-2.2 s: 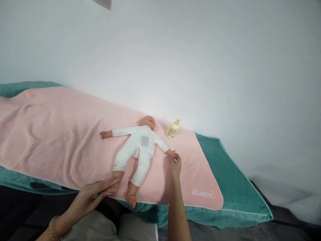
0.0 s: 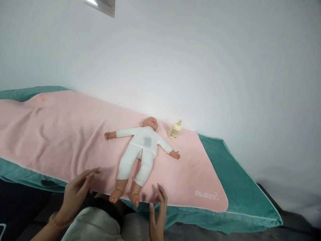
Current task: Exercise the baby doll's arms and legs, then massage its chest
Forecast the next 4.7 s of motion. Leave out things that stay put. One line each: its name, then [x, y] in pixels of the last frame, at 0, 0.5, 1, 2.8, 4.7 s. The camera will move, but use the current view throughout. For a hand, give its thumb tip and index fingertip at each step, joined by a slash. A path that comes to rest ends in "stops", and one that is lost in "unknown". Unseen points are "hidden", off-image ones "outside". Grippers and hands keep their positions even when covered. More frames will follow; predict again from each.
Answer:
left hand: [95, 174]/[99, 170] [112, 137]/[109, 136] [116, 131]/[112, 127] [115, 131]/[113, 130] [123, 132]/[121, 126]
right hand: [153, 203]/[157, 189] [136, 204]/[138, 193] [147, 198]/[149, 187] [147, 196]/[144, 188] [154, 180]/[151, 172]

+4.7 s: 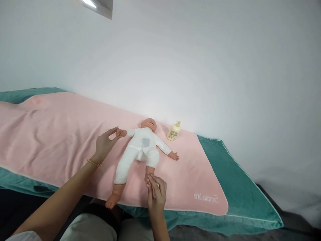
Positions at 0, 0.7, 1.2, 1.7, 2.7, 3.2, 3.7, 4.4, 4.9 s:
left hand: [121, 134]/[119, 128] [135, 138]/[137, 135] [113, 134]/[111, 134] [114, 131]/[113, 127] [127, 139]/[126, 133] [109, 137]/[102, 130] unknown
right hand: [152, 183]/[149, 176] [154, 165]/[153, 157] [150, 198]/[149, 189] [150, 196]/[148, 187] [158, 171]/[157, 162] [151, 200]/[151, 191] [156, 188]/[155, 178] [156, 166]/[155, 157] [146, 202]/[145, 192]

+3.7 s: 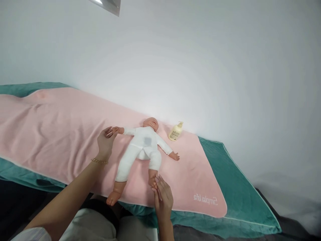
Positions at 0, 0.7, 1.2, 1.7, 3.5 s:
right hand: [156, 187]/[156, 178] [157, 166]/[157, 157] [147, 201]/[146, 191] [144, 197]/[142, 188] [139, 201]/[136, 194]

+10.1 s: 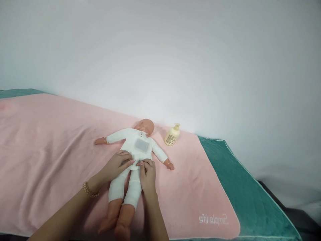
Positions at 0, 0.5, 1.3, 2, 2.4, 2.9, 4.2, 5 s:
left hand: [135, 160]/[131, 165] [133, 162]/[135, 160] [138, 148]/[134, 153] [140, 138]/[139, 143] [139, 139]/[140, 141] [139, 138]/[140, 139] [129, 148]/[132, 152] [127, 155]/[131, 160]
right hand: [143, 162]/[136, 166] [141, 161]/[136, 160] [146, 146]/[139, 153] [147, 138]/[141, 143] [146, 138]/[141, 141] [144, 139]/[141, 138] [150, 151]/[143, 149] [144, 159]/[137, 160]

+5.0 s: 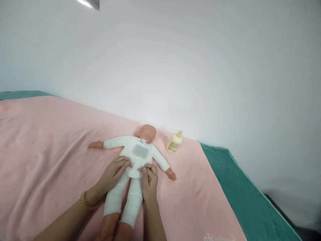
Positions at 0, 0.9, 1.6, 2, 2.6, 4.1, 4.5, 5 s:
left hand: [128, 163]/[132, 168] [131, 165]/[134, 164] [132, 165]/[136, 160] [137, 151]/[139, 151] [140, 145]/[140, 148] [134, 144]/[137, 147] [132, 158]/[130, 167] [135, 160]/[132, 168]
right hand: [145, 168]/[138, 168] [144, 165]/[138, 165] [143, 165]/[139, 161] [150, 149]/[144, 151] [146, 146]/[142, 148] [149, 151]/[146, 148] [146, 165]/[139, 166] [143, 165]/[136, 168]

